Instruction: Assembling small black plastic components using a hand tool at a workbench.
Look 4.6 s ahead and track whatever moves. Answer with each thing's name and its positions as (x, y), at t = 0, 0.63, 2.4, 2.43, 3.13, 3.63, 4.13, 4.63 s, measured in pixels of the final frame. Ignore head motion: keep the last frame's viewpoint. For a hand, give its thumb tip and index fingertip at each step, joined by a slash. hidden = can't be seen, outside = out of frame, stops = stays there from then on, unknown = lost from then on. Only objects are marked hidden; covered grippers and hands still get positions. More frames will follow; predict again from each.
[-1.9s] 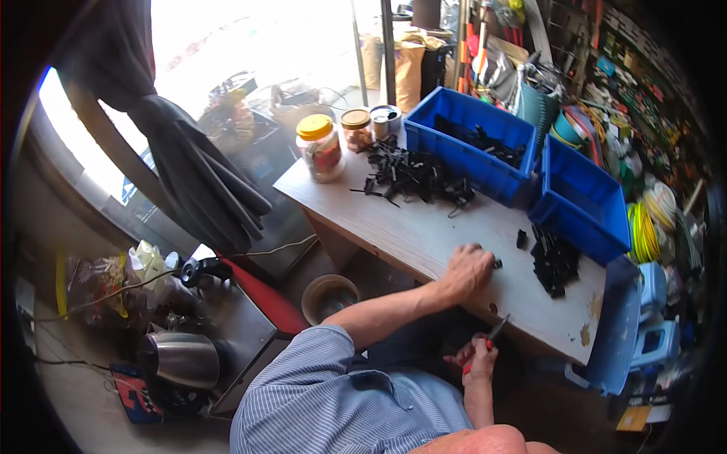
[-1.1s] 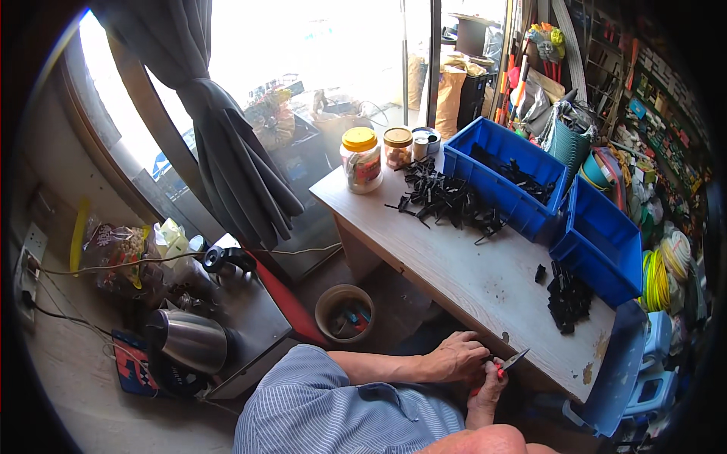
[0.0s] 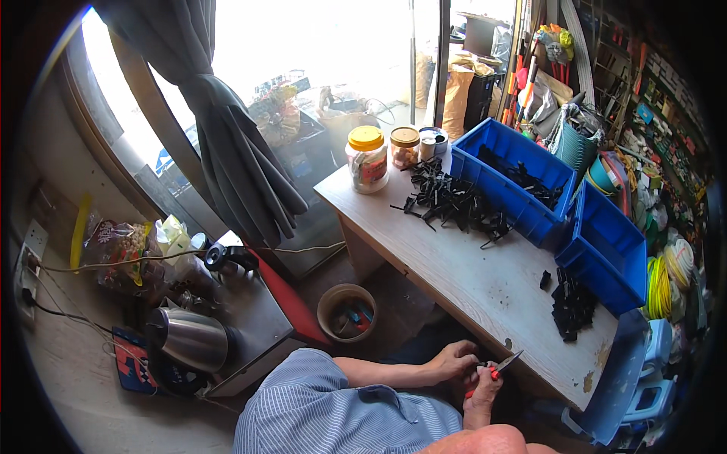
red-handled scissors: (494, 371) (490, 372) (501, 371) (500, 372) (494, 367) (482, 364) stops
left hand: (476, 356)/(479, 343) (480, 354)/(481, 364) (472, 378)/(486, 363) (473, 379)/(485, 365) (484, 341)/(485, 334) (489, 338)/(490, 331) (489, 342)/(491, 335) (490, 345)/(492, 337)
right hand: (480, 368)/(486, 363) (479, 367)/(481, 368) (492, 363)/(490, 362) (492, 363)/(490, 362) (480, 365)/(476, 370) (468, 363)/(469, 352) (466, 365)/(470, 355) (463, 364)/(459, 363)

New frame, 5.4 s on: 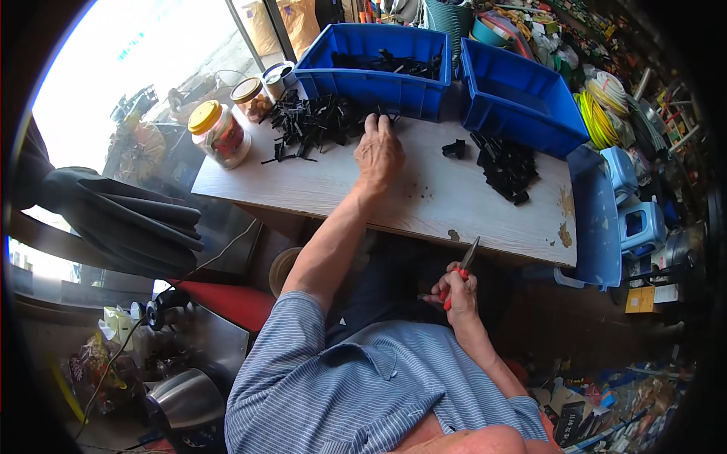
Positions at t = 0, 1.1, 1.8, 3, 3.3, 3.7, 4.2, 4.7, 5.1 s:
black plastic clip: hidden (390, 159) (441, 248) hidden hidden hidden (440, 275) (435, 259) (432, 244)
left hand: (392, 137)/(386, 117) (391, 177)/(393, 165) (440, 254)/(440, 229) (445, 255)/(443, 260) (446, 259)/(445, 263) (438, 260)/(441, 263) (428, 286)/(440, 258) (438, 283)/(437, 269) (423, 248)/(423, 242)
right hand: (449, 273)/(446, 269) (447, 273)/(444, 271) (449, 259)/(442, 263) (446, 263)/(449, 264) (446, 266)/(449, 274) (446, 262)/(450, 269) (451, 256)/(452, 261) (448, 260)/(447, 255) (446, 259)/(442, 263)

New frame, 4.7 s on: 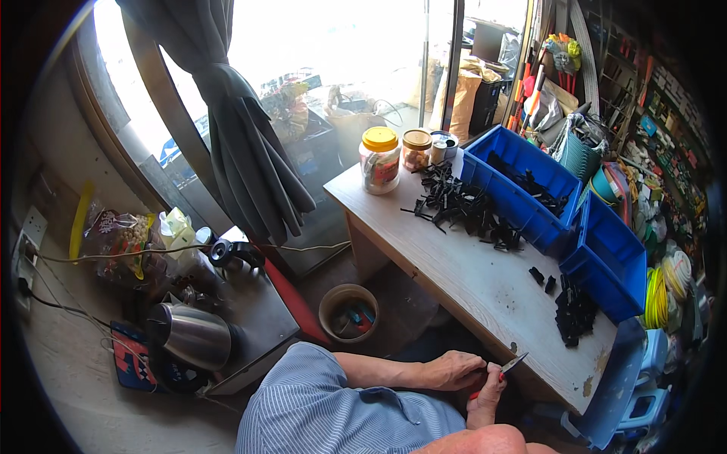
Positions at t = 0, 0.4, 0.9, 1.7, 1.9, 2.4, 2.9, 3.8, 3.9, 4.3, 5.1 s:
red-handled scissors: (501, 372) (500, 369) (485, 367) (485, 368) (486, 370) (498, 371) (498, 382) (498, 378) stops
black plastic clip: (490, 358) (496, 345) (500, 335) (504, 339) (506, 341) (532, 303) (541, 298) (555, 290) stops
left hand: (477, 379)/(483, 367) (485, 345)/(487, 340) (493, 340)/(494, 334) (497, 347)/(496, 339) (498, 349)/(498, 342) (524, 310)/(523, 301) (552, 293)/(556, 282) (510, 266)/(518, 260) (510, 258)/(515, 251) (496, 246)/(500, 236) (502, 228)/(505, 221)
right hand: (492, 366)/(491, 362) (493, 363)/(487, 365) (472, 365)/(470, 360) (476, 361)/(473, 355) (478, 360)/(473, 354) (487, 366)/(480, 367) (486, 379)/(480, 382) (487, 375)/(483, 378) (488, 374)/(483, 377) (490, 369)/(486, 373) (490, 369)/(486, 372)

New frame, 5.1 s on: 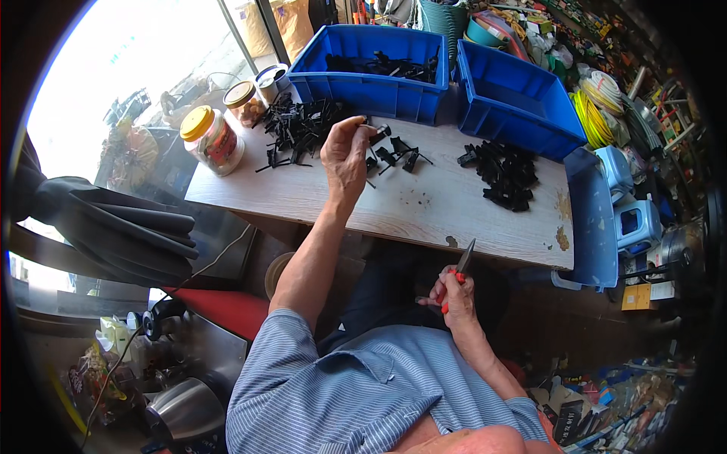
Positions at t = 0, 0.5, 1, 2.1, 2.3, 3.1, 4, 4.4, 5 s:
red-handled scissors: (460, 271) (472, 267) (461, 268) (458, 268) (456, 272) (459, 265) (446, 267) (440, 273) (441, 273)
black plastic clip: (379, 134) (439, 265) hidden hidden hidden (435, 276) (423, 238) (436, 237) (439, 237)
left hand: (364, 128)/(363, 119) (433, 248)/(438, 239) (431, 260)/(439, 257) (439, 261)/(436, 274) (438, 265)/(437, 278) (422, 290)/(437, 265) (420, 246)/(419, 237) (436, 244)/(434, 234) (437, 244)/(435, 236)
right hand: (444, 272)/(442, 276) (455, 266)/(454, 256) (446, 270)/(448, 263) (440, 265)/(443, 275) (440, 271)/(443, 282) (445, 263)/(445, 268) (431, 271)/(428, 273) (423, 280)/(421, 272) (425, 280)/(422, 271)

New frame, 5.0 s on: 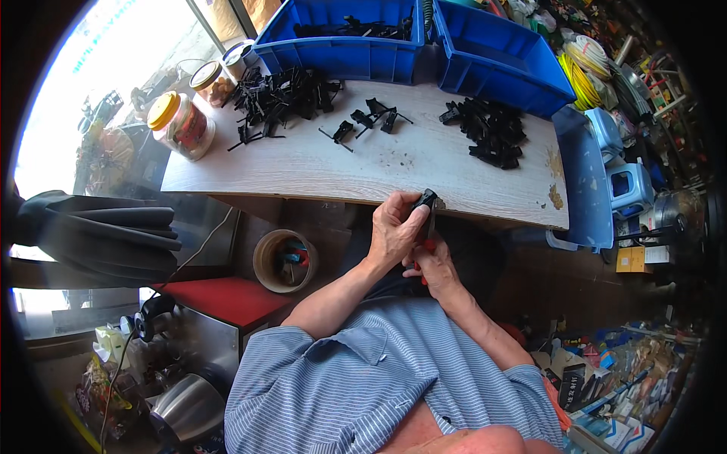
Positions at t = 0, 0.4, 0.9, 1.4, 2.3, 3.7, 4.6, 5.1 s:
red-handled scissors: (429, 237) (428, 238) (427, 240) (431, 241) (448, 239) (455, 235) (447, 235) (447, 237)
black plastic clip: (425, 200) (426, 201) (426, 203) (433, 201) (446, 146) stops
left hand: (423, 207)/(420, 198) (425, 208)/(421, 199) (427, 212)/(422, 202) (432, 207)/(427, 197) (346, 147)/(345, 127) (412, 208)/(420, 227) (429, 227)/(426, 237) (424, 230)/(424, 237)
right hand: (413, 245)/(410, 237) (412, 248)/(407, 236) (409, 243)/(405, 245) (415, 245)/(407, 247) (437, 241)/(432, 244) (432, 232)/(434, 227) (428, 236)/(431, 239) (428, 235)/(432, 241)

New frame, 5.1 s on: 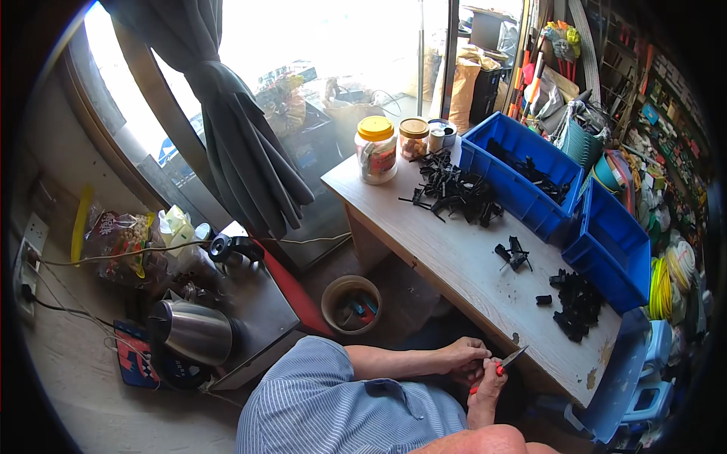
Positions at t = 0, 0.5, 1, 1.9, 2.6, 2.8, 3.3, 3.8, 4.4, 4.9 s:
red-handled scissors: (501, 367) (506, 364) (502, 368) (488, 361) (485, 363) (485, 364) (484, 364) (492, 362) (500, 372) (498, 371)
black plastic clip: hidden (483, 364) (491, 353) (504, 330) (502, 333) (503, 334) (502, 334) (513, 333) (551, 305) (553, 306)
left hand: (487, 353)/(484, 358) (474, 365)/(490, 353) (477, 374)/(485, 363) (499, 334)/(499, 327) (497, 338)/(499, 330) (497, 339)/(499, 331) (497, 338)/(498, 332) (509, 338)/(509, 326) (549, 311)/(550, 302) (493, 267)/(501, 252)
right hand: (489, 358)/(488, 364) (496, 355)/(494, 357) (494, 360)/(491, 358) (476, 354)/(475, 348) (474, 355)/(474, 348) (473, 357)/(468, 354) (474, 356)/(470, 353) (483, 353)/(476, 352) (488, 369)/(488, 365) (489, 367)/(486, 366)

